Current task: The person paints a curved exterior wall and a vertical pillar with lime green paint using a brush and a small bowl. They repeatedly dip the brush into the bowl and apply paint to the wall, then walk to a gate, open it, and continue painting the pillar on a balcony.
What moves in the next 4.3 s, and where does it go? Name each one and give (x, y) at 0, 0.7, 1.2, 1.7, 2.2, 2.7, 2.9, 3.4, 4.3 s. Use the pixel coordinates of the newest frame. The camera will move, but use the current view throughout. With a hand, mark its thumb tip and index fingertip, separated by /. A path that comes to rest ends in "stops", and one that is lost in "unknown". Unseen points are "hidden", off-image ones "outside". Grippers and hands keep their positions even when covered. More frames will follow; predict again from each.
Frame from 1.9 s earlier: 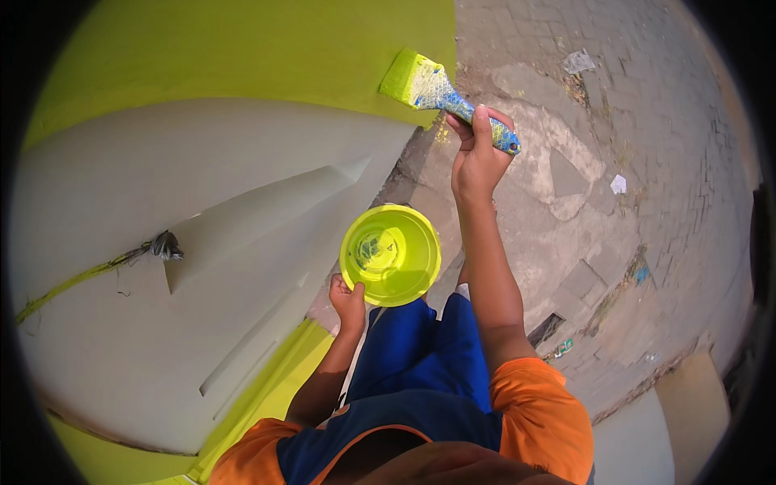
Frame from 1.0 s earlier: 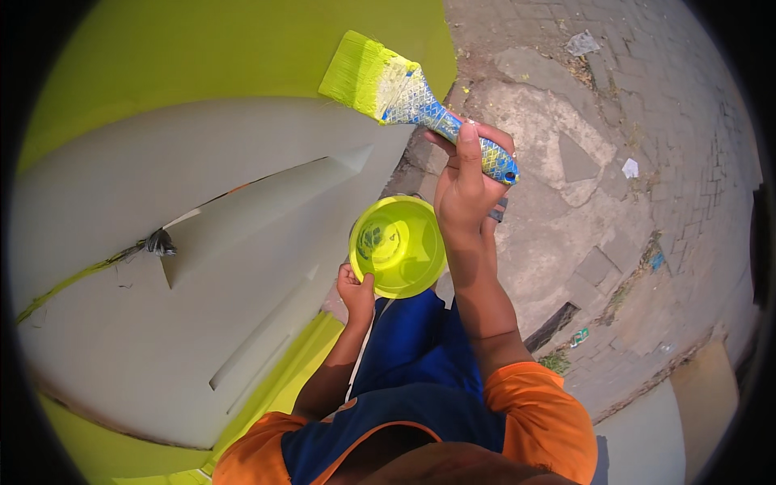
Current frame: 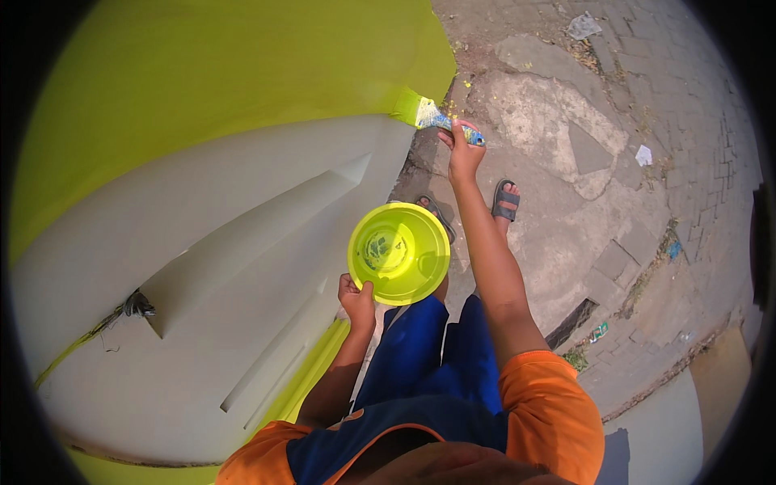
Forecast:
blue-handled paintbrush: (438, 119) (525, 190) (503, 160) (494, 158) (520, 146) (464, 72) (454, 77) (462, 70) (464, 23)
small blue bucket with lime green interior: (399, 253) (438, 210) (498, 155) (508, 152) (464, 169) (435, 213) (442, 214) (443, 216) (451, 214)
left hand: (370, 281)/(360, 277) (407, 228)/(400, 219) (465, 160)/(464, 153) (473, 153)/(467, 146) (434, 187)/(426, 180) (410, 231)/(404, 223) (414, 232)/(407, 225) (418, 237)/(411, 230) (425, 238)/(417, 231)
right hand: (455, 121)/(455, 120) (555, 194)/(555, 188) (514, 173)/(502, 164) (499, 159)/(498, 155) (545, 152)/(543, 148) (491, 83)/(491, 79) (481, 85)/(481, 81) (489, 81)/(489, 76) (495, 34)/(493, 29)

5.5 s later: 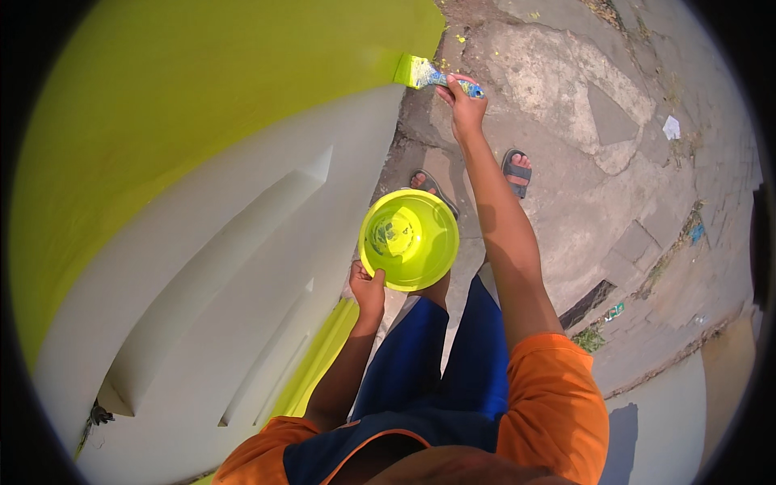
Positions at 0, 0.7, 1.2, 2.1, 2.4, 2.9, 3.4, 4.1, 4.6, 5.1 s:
blue-handled paintbrush: (436, 79) (443, 81) (414, 92) (357, 49) (438, 37) (423, 8) (431, 46) (419, 66) (420, 83) (514, 91)
small blue bucket with lime green interior: (409, 240) (405, 236) (411, 235) (412, 231) (407, 229) (407, 230) (403, 229) (402, 228) (398, 224) (405, 237)
left hand: (381, 270)/(373, 264) (376, 266)/(368, 260) (379, 264)/(370, 257) (377, 261)/(367, 254) (376, 263)/(365, 256) (374, 261)/(365, 255) (376, 260)/(366, 256) (375, 259)/(366, 255) (371, 257)/(361, 252) (364, 276)/(350, 268)
right hand: (451, 77)/(452, 75) (455, 80)/(456, 79) (465, 102)/(465, 93) (447, 72)/(450, 50) (462, 38)/(462, 35) (469, 14)/(468, 8) (442, 47)/(445, 44) (430, 67)/(431, 64) (423, 80)/(425, 78) (543, 95)/(542, 94)

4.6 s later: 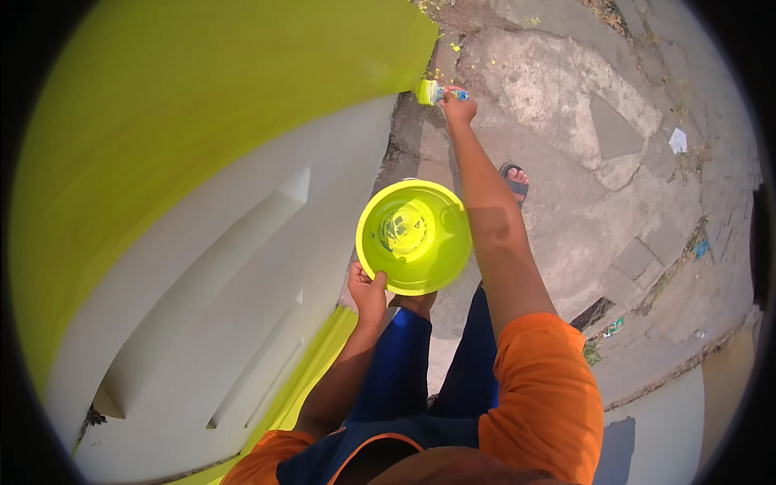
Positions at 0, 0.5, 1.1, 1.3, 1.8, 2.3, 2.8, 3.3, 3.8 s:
blue-handled paintbrush: (440, 93) (544, 107) (659, 53) outside outside outside outside outside outside
small blue bucket with lime green interior: (413, 238) (432, 252) (342, 404) outside outside outside outside outside outside
left hand: (383, 271)/(374, 266) (384, 292)/(370, 283) (314, 405)/(300, 403) (336, 469)/(325, 469) outside outside outside outside outside
right hand: (443, 90)/(446, 88) (572, 112)/(570, 112) unknown

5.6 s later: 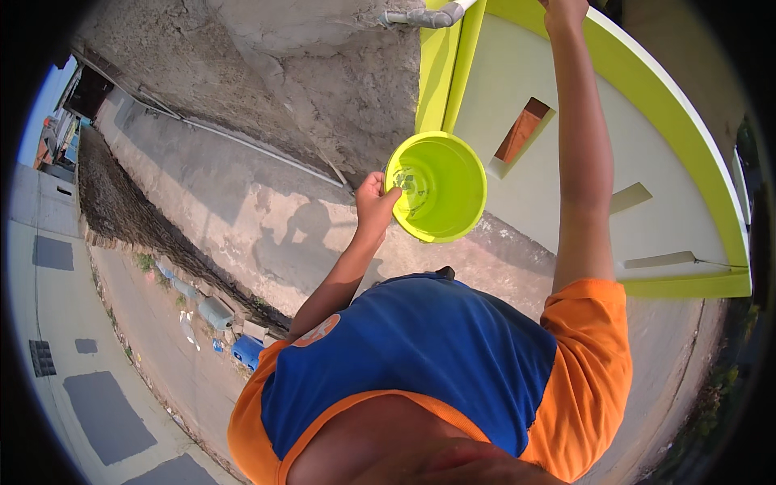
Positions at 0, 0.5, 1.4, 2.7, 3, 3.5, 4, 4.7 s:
blue-handled paintbrush: hidden hidden (567, 7) (474, 9) (467, 10) (471, 28) (471, 88) (486, 107)
small blue bucket with lime green interior: (435, 187) (438, 187) (455, 186) (450, 205) (449, 205) (449, 209) (435, 213) (405, 229)
left hand: (399, 187)/(395, 181) (403, 184)/(398, 177) (421, 186)/(415, 179) (421, 205)/(415, 199) (421, 207)/(416, 201) (418, 211)/(414, 205) (405, 218)/(403, 211) (375, 227)/(372, 222)
right hand: outside outside outside (494, 24)/(484, 21) (486, 26)/(477, 25) (491, 44)/(484, 43) (495, 101)/(492, 99) (495, 109)/(493, 107)

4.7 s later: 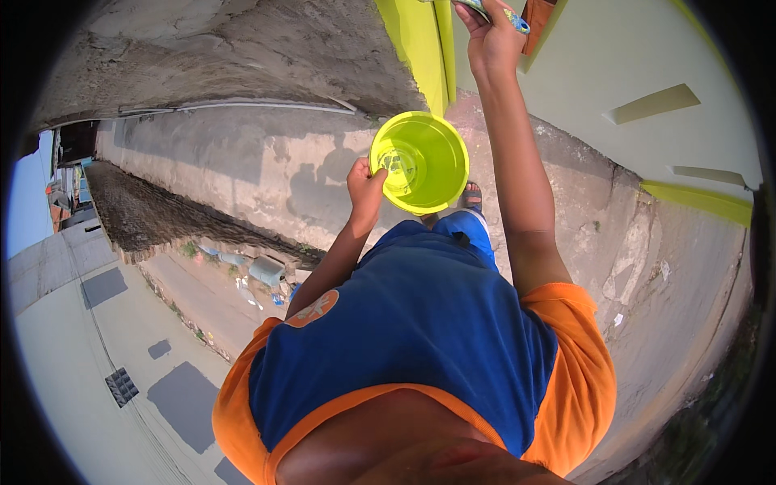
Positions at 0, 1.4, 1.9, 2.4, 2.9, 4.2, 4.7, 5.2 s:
blue-handled paintbrush: (475, 5) (523, 145) (553, 112) (507, 22) outside (466, 19) (464, 9) (467, 28)
small blue bucket with lime green interior: (418, 162) (525, 142) (493, 117) (473, 129) (479, 131) (480, 144) stops
left hand: (384, 169)/(379, 163) (488, 132)/(486, 122) (461, 116)/(457, 108) (447, 133)/(445, 127) (460, 138)/(456, 135) (457, 154)/(453, 149) stops
right hand: (488, 5)/(485, 3) (523, 152)/(523, 146) (575, 121)/(568, 122) (525, 32)/(523, 31) outside (476, 21)/(475, 20) (479, 15)/(478, 14) (472, 27)/(473, 27)

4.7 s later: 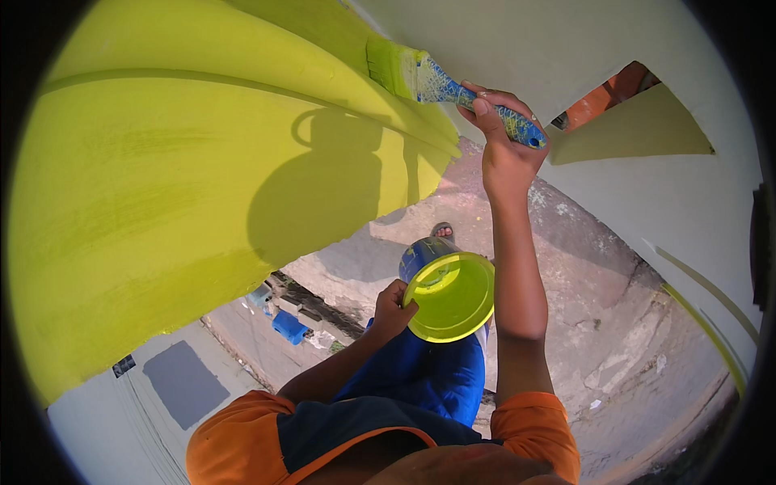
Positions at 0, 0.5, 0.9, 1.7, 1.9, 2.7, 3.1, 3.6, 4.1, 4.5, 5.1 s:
blue-handled paintbrush: (451, 90) (464, 110) (467, 110) (452, 86) (468, 122) (447, 61) outside (449, 79) (461, 110) (469, 135) (465, 98)
right hand: (479, 106)/(480, 100) (474, 110)/(476, 108) (481, 110)/(482, 108) (482, 98)/(483, 91) (483, 128)/(483, 124) (492, 100)/(497, 85) (435, 23)/(445, 1) (477, 114)/(481, 106) (476, 128)/(477, 123) (476, 139)/(477, 135) (496, 114)/(498, 107)

